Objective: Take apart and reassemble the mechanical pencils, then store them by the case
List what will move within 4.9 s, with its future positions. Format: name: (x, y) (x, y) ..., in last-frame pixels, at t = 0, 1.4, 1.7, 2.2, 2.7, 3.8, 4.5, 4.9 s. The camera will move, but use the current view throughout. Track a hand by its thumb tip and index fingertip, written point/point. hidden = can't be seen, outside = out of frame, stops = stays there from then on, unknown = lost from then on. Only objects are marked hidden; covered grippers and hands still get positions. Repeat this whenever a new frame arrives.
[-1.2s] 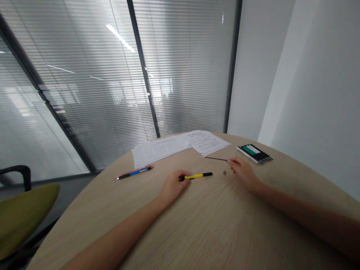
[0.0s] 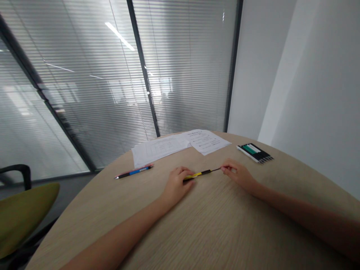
thin black refill: (217, 170) (201, 171) (201, 171) (205, 173) (209, 178) (220, 171) (223, 177) (223, 177)
left hand: (192, 182)/(193, 177) (190, 180)/(190, 183) (190, 180)/(191, 183) (192, 182)/(193, 184) (199, 191)/(199, 193) (188, 181)/(188, 175) (187, 180)/(187, 179) (188, 178)/(188, 178)
right hand: (223, 169)/(221, 171) (225, 174)/(226, 176) (224, 175)/(226, 177) (220, 186)/(210, 182) (219, 187)/(207, 180) (223, 176)/(220, 173) (227, 164)/(225, 165) (223, 168)/(218, 166)

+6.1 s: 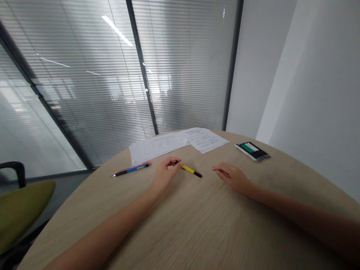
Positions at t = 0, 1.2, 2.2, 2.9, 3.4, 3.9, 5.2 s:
yellow pencil barrel: (188, 170) (185, 168) (188, 167) (188, 174) (189, 177) (188, 177) (190, 179)
black grip sleeve: (197, 175) (188, 178) (197, 174) (196, 182) (195, 184) (196, 185) (197, 188)
small white plastic tube: hidden (190, 185) (194, 189) (204, 184) (207, 176) stops
left hand: (182, 163)/(181, 161) (184, 158)/(187, 154) (176, 155)/(176, 158) (177, 163)/(177, 164) (178, 163)/(178, 164) (179, 163)/(179, 165) (181, 164)/(181, 166)
right hand: (218, 172)/(213, 172) (218, 174)/(213, 174) (208, 205)/(198, 195) (210, 192)/(204, 188) (214, 180)/(211, 180) (213, 174)/(213, 176) (208, 173)/(212, 174)

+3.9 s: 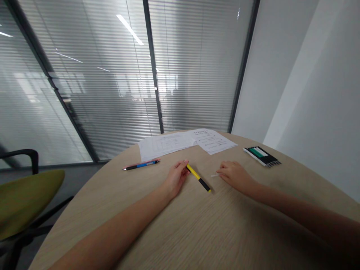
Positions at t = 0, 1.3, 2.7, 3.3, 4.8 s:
yellow pencil barrel: (197, 176) (199, 178) (198, 177) (201, 169) (191, 165)
black grip sleeve: (205, 184) (206, 187) (204, 184) (214, 173) (214, 171)
left hand: (189, 161)/(188, 164) (191, 162)/(190, 165) (190, 162)/(190, 165) (184, 160)/(184, 163) (176, 158)/(176, 162)
right hand: (221, 175)/(220, 177) (216, 174)/(220, 175) (208, 189)/(212, 190) (223, 177)/(224, 180) (219, 169)/(218, 169)

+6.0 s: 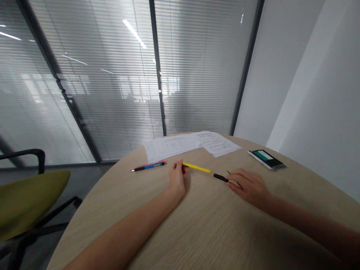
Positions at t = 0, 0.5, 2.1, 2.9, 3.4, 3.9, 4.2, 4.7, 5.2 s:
yellow pencil barrel: (197, 168) (203, 169) (218, 176) (200, 173) (206, 174) (205, 175) (203, 175) (204, 175) (206, 176)
black grip sleeve: (220, 178) (222, 176) (229, 167) (205, 167) (211, 171) (212, 173) (210, 171) (211, 172) (212, 173)
small white plastic tube: (218, 176) (218, 176) (218, 176) (218, 176) (218, 176) (218, 176) (217, 182) (224, 171) (226, 171)
left hand: (182, 160)/(183, 163) (189, 162)/(188, 165) (215, 183)/(211, 192) (205, 176)/(204, 181) (206, 174)/(207, 182) (208, 177)/(206, 182) (207, 174)/(206, 180) (207, 176)/(205, 180) (207, 178)/(206, 181)
right hand: (228, 183)/(225, 180) (230, 184)/(228, 181) (235, 168)/(231, 165) (226, 179)/(221, 169) (220, 177)/(215, 171) (217, 178)/(216, 179) (217, 181)/(216, 182) (224, 174)/(219, 173) (227, 173)/(219, 171)

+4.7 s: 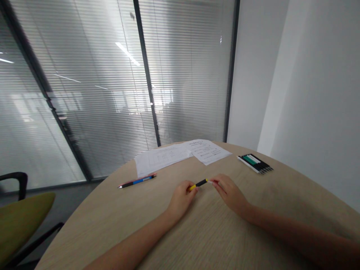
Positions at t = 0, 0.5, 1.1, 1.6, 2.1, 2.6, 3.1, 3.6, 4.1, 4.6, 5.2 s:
thin black refill: (223, 186) (223, 186) (223, 186) (223, 186) (223, 186) (226, 188) (218, 197) (219, 198) (221, 165) (223, 166) (224, 165)
black grip sleeve: (201, 183) (202, 184) (203, 185) (205, 186) (201, 180) (195, 174) (199, 178) (200, 179) (202, 182) (204, 184) (204, 184)
right hand: (214, 184)/(209, 183) (216, 183)/(208, 181) (215, 184)/(209, 180) (214, 185)/(208, 178) (218, 182)/(212, 174) (225, 184)/(228, 186) (227, 196)/(225, 198) (229, 201)/(224, 201) (219, 171)/(219, 165) (218, 170)/(221, 168) (219, 167)/(222, 167)

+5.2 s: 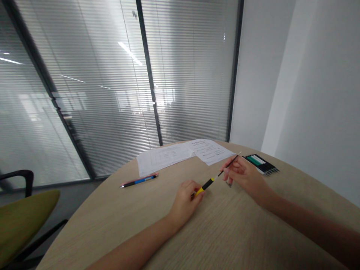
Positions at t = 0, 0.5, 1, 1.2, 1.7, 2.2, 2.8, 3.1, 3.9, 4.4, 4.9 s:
thin black refill: (228, 166) (228, 164) (218, 176) (207, 172) hidden hidden hidden hidden hidden hidden hidden
black grip sleeve: (207, 184) (208, 186) (208, 184) (203, 179) (200, 176) (201, 178) (205, 181) (207, 184) (207, 182) (207, 182) (209, 184)
small metal spring: (227, 183) (227, 183) (227, 183) (227, 183) (227, 183) (227, 182) (220, 174) (219, 167) (216, 174) (216, 174) (217, 178)
left hand: (202, 193)/(202, 195) (202, 194)/(203, 195) (203, 194)/(203, 196) (200, 189)/(200, 192) (198, 187)/(199, 190) (199, 187)/(200, 191) (201, 190)/(202, 194) (203, 192)/(203, 195) stops
right hand: (222, 168)/(226, 168) (223, 168)/(226, 167) (218, 180)/(215, 175) (221, 177)/(216, 171) (231, 181)/(228, 182) (234, 185)/(226, 185) (224, 177)/(219, 173) (224, 174)/(218, 169) (224, 172)/(217, 173) stops

